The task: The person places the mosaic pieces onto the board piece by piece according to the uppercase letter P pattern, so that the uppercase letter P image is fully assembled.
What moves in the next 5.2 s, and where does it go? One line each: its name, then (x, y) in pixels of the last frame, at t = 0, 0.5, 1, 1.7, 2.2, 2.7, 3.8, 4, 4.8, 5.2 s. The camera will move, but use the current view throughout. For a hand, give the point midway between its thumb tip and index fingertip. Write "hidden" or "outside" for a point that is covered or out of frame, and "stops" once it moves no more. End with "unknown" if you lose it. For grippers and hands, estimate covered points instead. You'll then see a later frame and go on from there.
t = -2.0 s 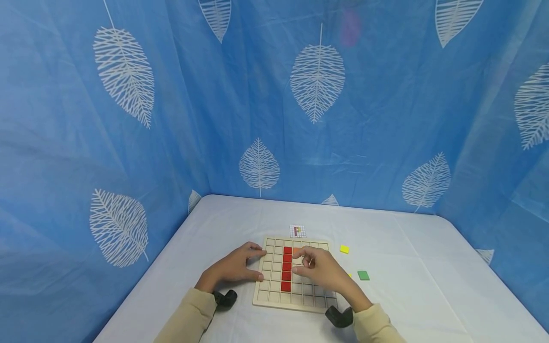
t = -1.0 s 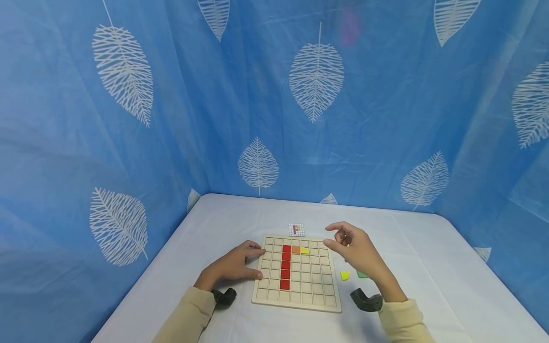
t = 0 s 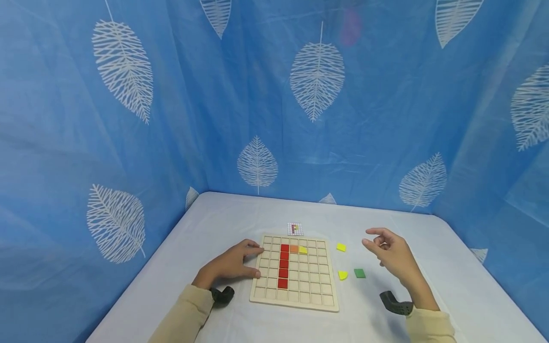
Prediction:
green square tile: (359, 273) (359, 273) (359, 273) (359, 273) (360, 273) (360, 272) (360, 273) (360, 272) (361, 268) (361, 260)
right hand: (366, 237) (365, 246) (363, 256) (360, 269) (359, 275) (360, 277) (359, 277) (359, 276) (361, 271) (361, 262)

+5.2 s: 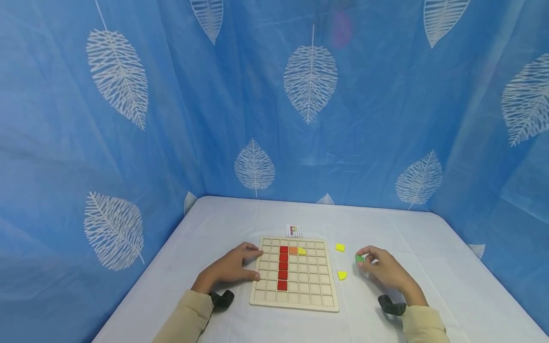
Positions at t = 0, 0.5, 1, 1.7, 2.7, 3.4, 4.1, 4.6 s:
green square tile: (359, 259) (357, 250) (350, 240) (338, 229) (314, 229) (302, 242) (295, 252) (294, 259)
right hand: (360, 261) (356, 251) (350, 241) (336, 230) (313, 231) (302, 244) (295, 256) (294, 262)

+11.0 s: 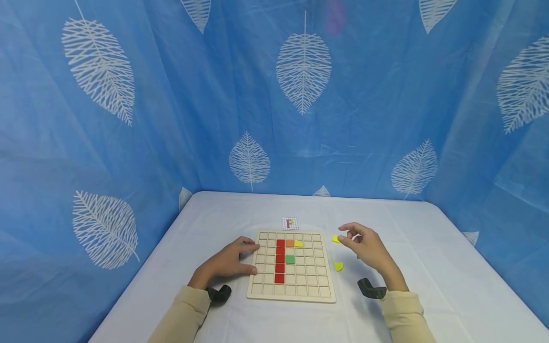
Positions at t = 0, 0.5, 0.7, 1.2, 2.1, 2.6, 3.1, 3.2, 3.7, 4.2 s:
right hand: (341, 235) (342, 241) (341, 246) (340, 254) (338, 267) stops

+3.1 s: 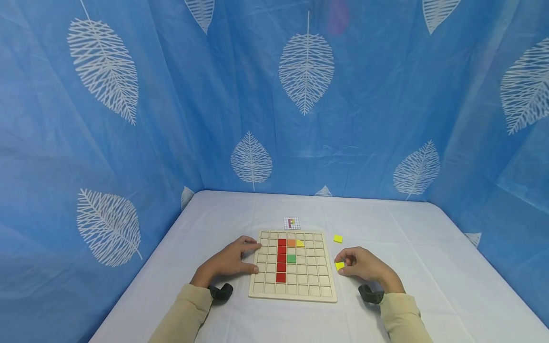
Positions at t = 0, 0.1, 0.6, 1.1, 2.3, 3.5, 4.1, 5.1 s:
yellow quarter-circle tile: (340, 266) (340, 266) (340, 265) (340, 263) (339, 256) (331, 240) (320, 235) (308, 245)
right hand: (340, 270) (340, 270) (339, 269) (339, 267) (338, 259) (331, 242) (318, 237) (307, 248)

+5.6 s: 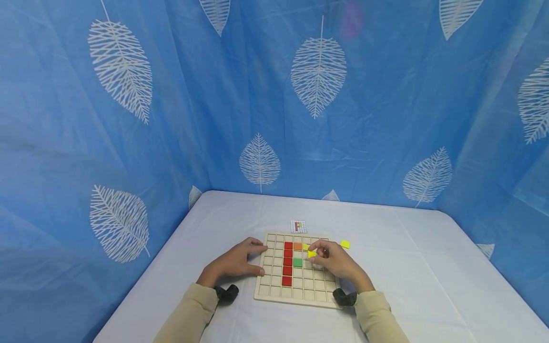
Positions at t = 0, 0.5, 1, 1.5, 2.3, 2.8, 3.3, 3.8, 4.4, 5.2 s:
yellow quarter-circle tile: (312, 254) (310, 258) (309, 261) stops
right hand: (311, 257) (309, 262) (307, 264) (307, 266) (307, 266) (307, 266) (306, 266) (306, 264) (308, 257) (317, 232)

